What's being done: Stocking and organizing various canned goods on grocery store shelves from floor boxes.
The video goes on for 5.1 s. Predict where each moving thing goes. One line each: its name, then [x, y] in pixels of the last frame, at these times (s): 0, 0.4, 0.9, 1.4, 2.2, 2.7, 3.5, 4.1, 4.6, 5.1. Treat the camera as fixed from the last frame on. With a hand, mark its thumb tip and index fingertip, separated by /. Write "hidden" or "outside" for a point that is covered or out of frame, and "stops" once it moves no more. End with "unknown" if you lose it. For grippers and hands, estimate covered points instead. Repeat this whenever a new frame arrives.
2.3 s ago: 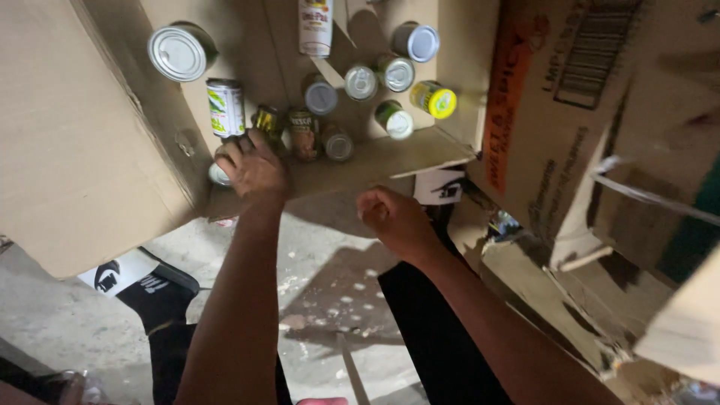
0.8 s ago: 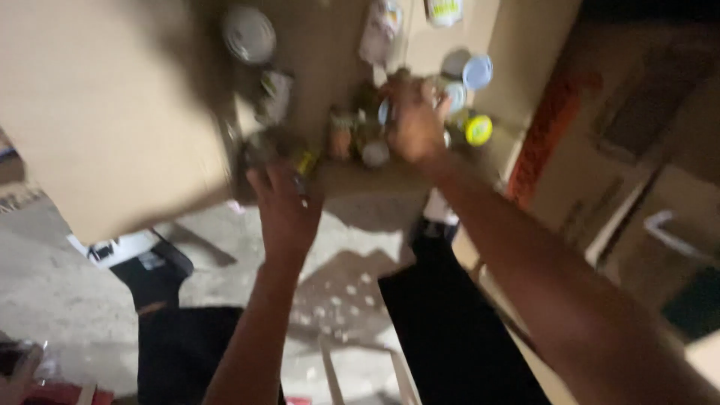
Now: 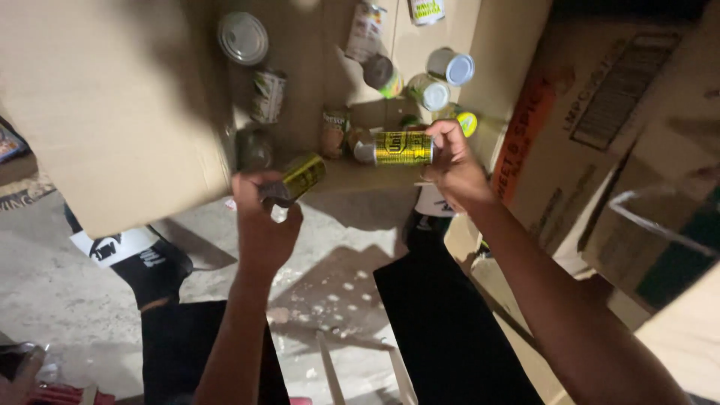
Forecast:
gold-labelled can: [295, 180] [309, 260] [321, 333] outside hidden hidden hidden hidden hidden hidden
gold-labelled can: [403, 147] [380, 213] [362, 303] outside hidden hidden hidden hidden hidden hidden
left hand: [293, 208]/[277, 179] [282, 285]/[274, 238] [316, 322]/[310, 287] outside unknown
right hand: [421, 177]/[426, 135] [395, 264]/[409, 212] [349, 365]/[381, 323] outside unknown

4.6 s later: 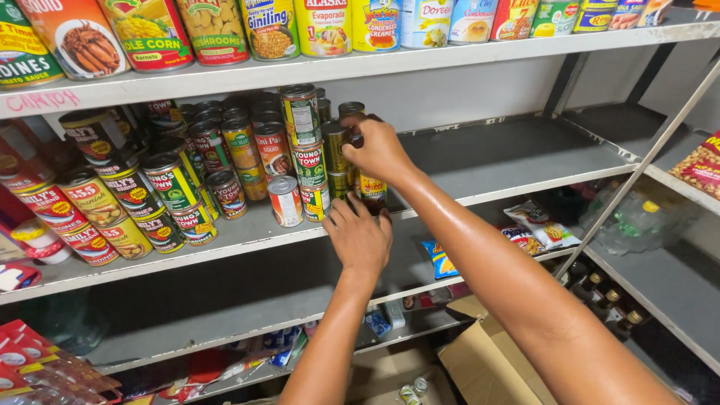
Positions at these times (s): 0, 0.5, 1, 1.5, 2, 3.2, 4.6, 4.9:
gold-labelled can: [339, 185] [339, 174] [338, 174] [337, 173] [336, 168] [335, 171] hidden hidden
gold-labelled can: [336, 147] [334, 141] [332, 139] [332, 138] [329, 133] [332, 136] hidden hidden
left hand: [382, 212]/[347, 194] [382, 206]/[347, 189] [387, 202]/[340, 187] [388, 200]/[343, 188] [386, 196]/[343, 190] [386, 194]/[342, 189] outside outside
right hand: [343, 148]/[345, 124] [337, 146]/[342, 126] [335, 141]/[339, 122] [333, 137]/[334, 121] [331, 130]/[332, 119] [337, 126]/[331, 114] outside outside

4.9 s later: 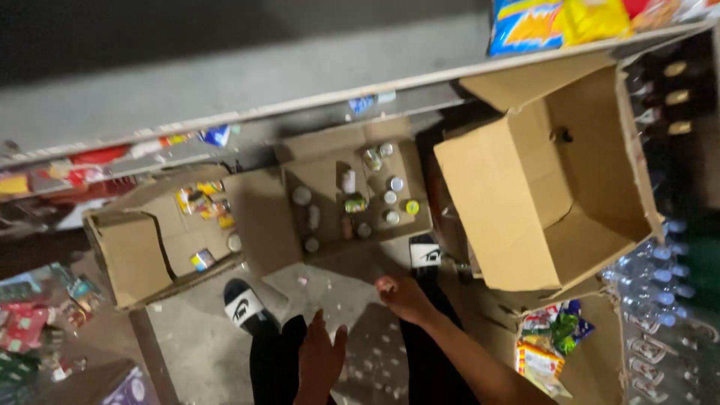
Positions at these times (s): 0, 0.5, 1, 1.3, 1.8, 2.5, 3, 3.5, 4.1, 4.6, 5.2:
white Uni-Pak mackerel can: [349, 181] [349, 181] [349, 181] [349, 181] [349, 181] [350, 211] [311, 254] [298, 264] [299, 265] [306, 268] [316, 268]
white, green and yellow can: [314, 217] [314, 217] [314, 217] [314, 217] [314, 217] [314, 217] [314, 217] [328, 215] [333, 204] stops
green 555 sardine can: [312, 243] [312, 243] [312, 243] [312, 243] [312, 243] [312, 243] [312, 243] [312, 243] [315, 232] [324, 220] [324, 220]
red-orange can: [363, 230] [363, 230] [363, 230] [363, 230] [363, 230] [363, 230] [363, 230] [363, 230] [363, 230] [360, 229] [320, 194]
left hand: [342, 326]/[318, 312] [349, 314]/[332, 301] [347, 266]/[337, 258] [339, 231]/[335, 227] [357, 205]/[350, 189] [359, 224]/[349, 212] [323, 265]/[307, 257] [306, 278]/[298, 267] [309, 279]/[300, 268] [313, 279]/[306, 268] [323, 281]/[316, 270]
right hand: [380, 294]/[378, 289] [377, 277]/[375, 272] [381, 254]/[381, 250] [387, 242]/[387, 239] [398, 232]/[396, 230] [389, 216]/[388, 213] [331, 237]/[328, 229] [327, 233]/[329, 222] [319, 240]/[322, 227] [354, 234]/[368, 226] [354, 218]/[355, 215]

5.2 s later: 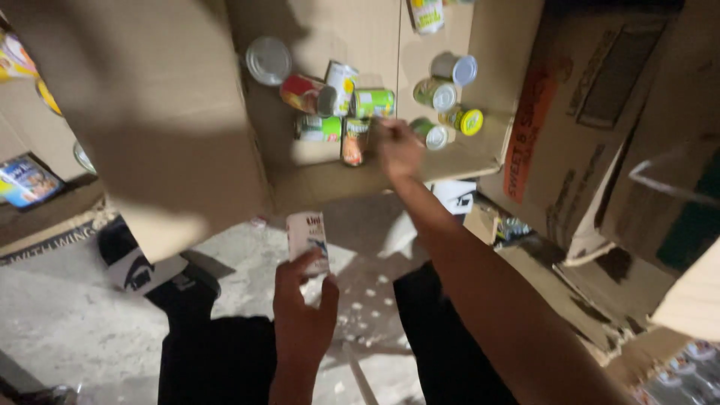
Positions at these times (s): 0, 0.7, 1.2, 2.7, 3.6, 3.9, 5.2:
white Uni-Pak mackerel can: [308, 242] [306, 147] hidden hidden hidden hidden hidden
green 555 sardine can: [429, 133] [402, 143] [384, 150] outside hidden hidden hidden
left hand: [329, 281]/[314, 254] [314, 172]/[305, 165] [322, 130]/[314, 106] unknown
right hand: [380, 132]/[379, 124] [407, 165]/[431, 145] [392, 158]/[410, 137] unknown

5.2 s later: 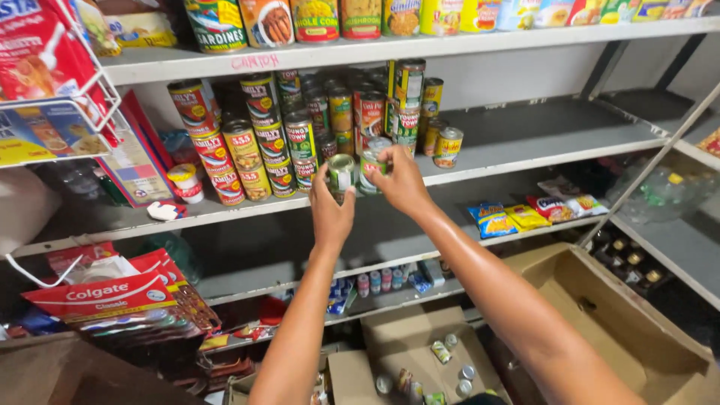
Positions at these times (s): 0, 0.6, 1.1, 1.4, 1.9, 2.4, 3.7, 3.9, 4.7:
green 555 sardine can: [341, 177] [332, 176] [332, 176] [332, 176] [332, 176] [340, 173] [344, 123] stops
green 555 sardine can: [374, 169] [352, 168] [352, 160] [349, 154] [349, 153] hidden [348, 160] stops
left hand: [351, 190]/[324, 164] [343, 189]/[317, 170] [342, 191]/[315, 172] [342, 191]/[316, 172] [341, 190]/[315, 173] [338, 181]/[323, 164] [355, 187]/[353, 176] [355, 187]/[353, 175] [354, 258]/[351, 242]
right hand: [370, 171]/[382, 159] [352, 170]/[357, 157] [355, 155]/[355, 151] [355, 147]/[351, 146] [352, 151]/[349, 142] [350, 176]/[343, 143] [335, 123]/[345, 98] [336, 124]/[345, 100] [384, 170]/[380, 161]

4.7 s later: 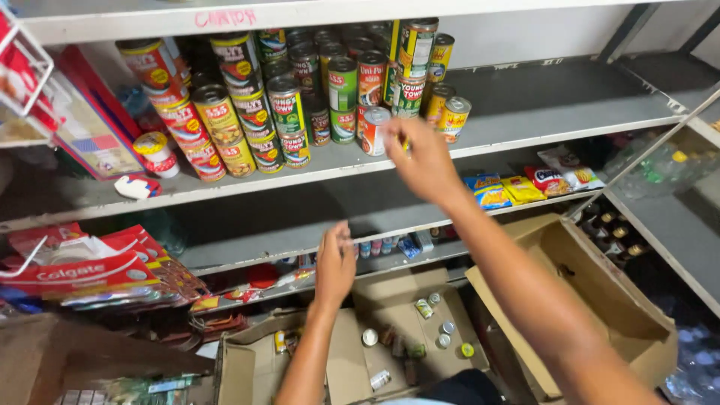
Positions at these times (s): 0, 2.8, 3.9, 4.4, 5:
left hand: [350, 234]/[346, 217] [376, 308]/[371, 297] [404, 388]/[402, 379] [415, 361]/[410, 355] [419, 377]/[418, 370]

